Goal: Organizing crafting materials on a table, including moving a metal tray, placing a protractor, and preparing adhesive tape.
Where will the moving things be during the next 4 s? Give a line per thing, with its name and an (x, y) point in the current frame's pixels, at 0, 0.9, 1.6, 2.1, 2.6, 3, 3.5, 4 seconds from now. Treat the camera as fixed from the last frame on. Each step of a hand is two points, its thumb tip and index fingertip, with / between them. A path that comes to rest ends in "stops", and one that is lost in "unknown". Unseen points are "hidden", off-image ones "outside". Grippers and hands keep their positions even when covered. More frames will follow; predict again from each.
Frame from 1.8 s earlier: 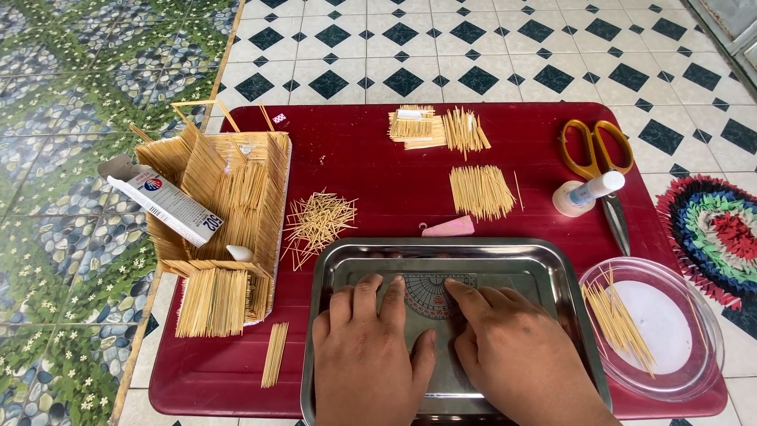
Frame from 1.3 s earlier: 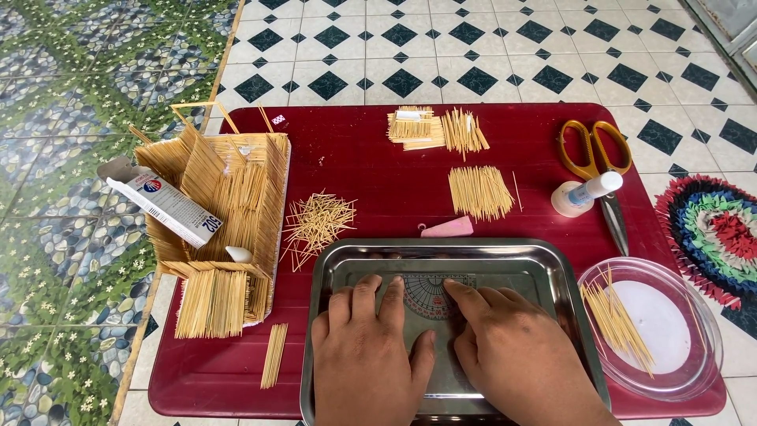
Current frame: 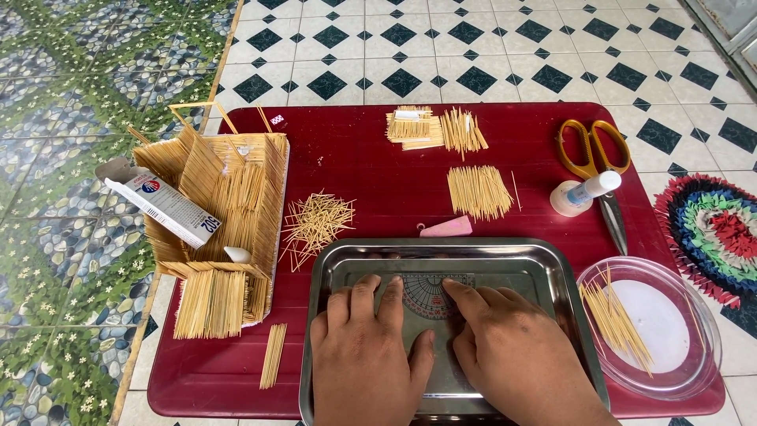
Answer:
clear plastic protractor: (432, 295) (435, 304) (444, 339) (446, 345) (445, 344) (444, 340) stops
left hand: (431, 332)/(394, 281) (424, 331)/(396, 291) (440, 350)/(416, 321) (439, 347)/(418, 318) (435, 344)/(420, 314) (437, 344)/(421, 307) (435, 343)/(422, 308) (437, 342)/(423, 301)
right hand: (457, 324)/(448, 280) (468, 323)/(453, 286) (447, 365)/(465, 323) (451, 377)/(458, 324) (456, 381)/(447, 321) (457, 378)/(447, 319) (463, 379)/(447, 319) (459, 384)/(446, 331)

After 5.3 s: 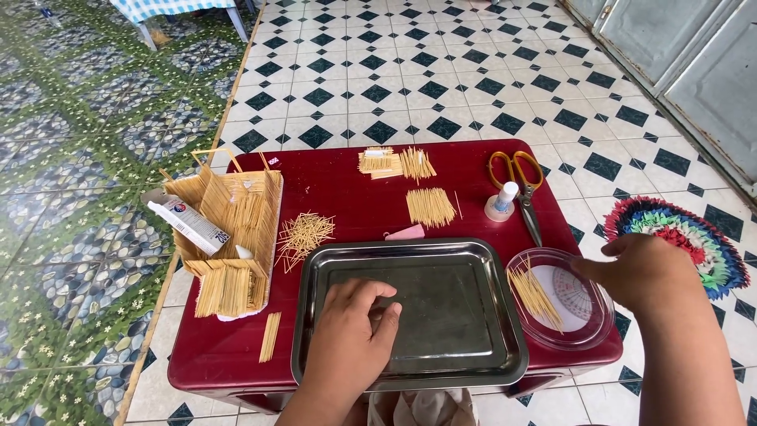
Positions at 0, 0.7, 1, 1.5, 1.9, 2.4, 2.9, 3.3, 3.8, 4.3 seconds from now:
white and blue glue stick: (505, 198) (526, 200) (519, 223) (487, 230) stops
roll of clear tape: (498, 211) (498, 211) (498, 211) (498, 211) (495, 210) (416, 203) (398, 281) (409, 293) (403, 293) (410, 294)
left hand: (396, 308)/(393, 296) (394, 308)/(391, 296) (394, 309)/(392, 297) (392, 306)/(389, 296) (388, 303)/(385, 292) (393, 305)/(385, 275) (395, 307)/(390, 294) (401, 313)/(407, 292) (397, 306)/(403, 286) (402, 307)/(408, 295)
right hand: (567, 259)/(607, 257) (520, 197)/(530, 208) (509, 231)/(528, 243) (489, 178)/(503, 162) (496, 216)/(493, 194) (421, 209)/(416, 198) (438, 297)/(428, 261) (417, 305)/(414, 275) (404, 316)/(406, 279) (410, 315)/(416, 285)

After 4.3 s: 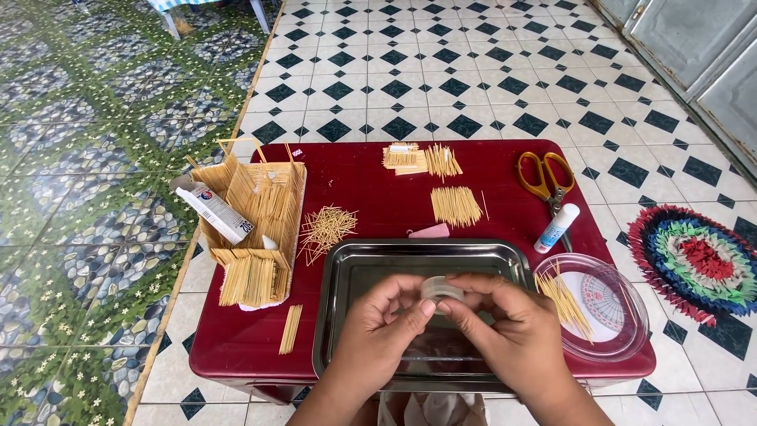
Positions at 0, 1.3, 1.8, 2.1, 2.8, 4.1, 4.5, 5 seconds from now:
left hand: (432, 305)/(437, 292) (440, 313)/(440, 283) (432, 305)/(431, 292) (432, 304)/(431, 293) (431, 305)/(431, 293) (427, 306)/(436, 290) (428, 308)/(430, 289) (427, 321)/(431, 282)
right hand: (442, 314)/(449, 283) (446, 308)/(447, 292) (450, 306)/(452, 290) (449, 307)/(453, 287) (448, 311)/(458, 291) (437, 332)/(443, 309) (440, 322)/(448, 300) (442, 317)/(444, 278)

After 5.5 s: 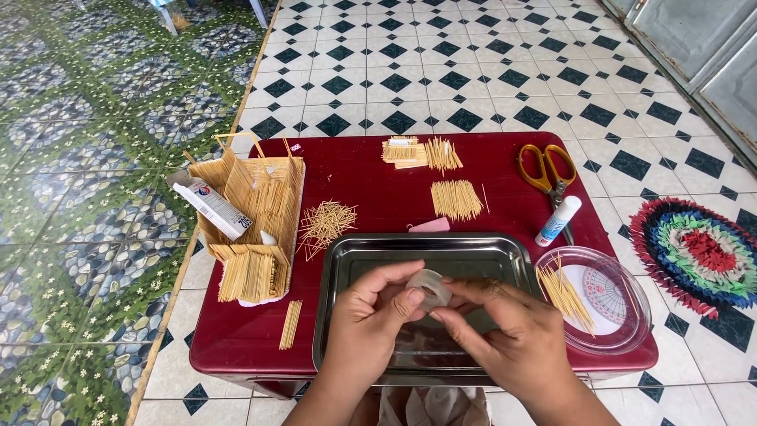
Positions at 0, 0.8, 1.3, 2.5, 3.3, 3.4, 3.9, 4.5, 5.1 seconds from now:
roll of clear tape: (428, 291) (431, 292) (432, 287) (428, 296) (438, 301) (437, 304) (431, 302) (424, 300) (427, 308)
left hand: (423, 293)/(421, 265) (426, 298)/(425, 269) (429, 299)/(425, 279) (434, 307)/(421, 266) (435, 311)/(434, 272) (439, 314)/(437, 265) (446, 322)/(437, 277) (425, 300)/(423, 279) (433, 308)/(431, 288)
right hand: (435, 320)/(446, 287) (436, 316)/(445, 283) (439, 309)/(449, 279) (438, 319)/(434, 290) (449, 303)/(444, 286) (445, 301)/(440, 284) (430, 330)/(425, 280) (427, 334)/(434, 299) (424, 344)/(440, 306)

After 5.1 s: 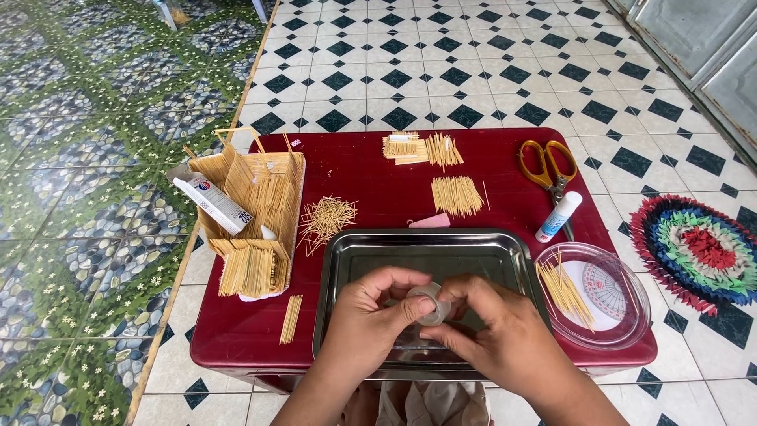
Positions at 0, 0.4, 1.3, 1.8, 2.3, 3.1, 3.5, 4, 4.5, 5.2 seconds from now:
right hand: (425, 339)/(441, 301) (425, 342)/(440, 310) (423, 336)/(452, 318) (420, 335)/(452, 324) (423, 339)/(445, 301) (421, 339)/(446, 303) (421, 335)/(444, 296) (418, 333)/(443, 298) (416, 331)/(446, 331) (418, 337)/(438, 319)

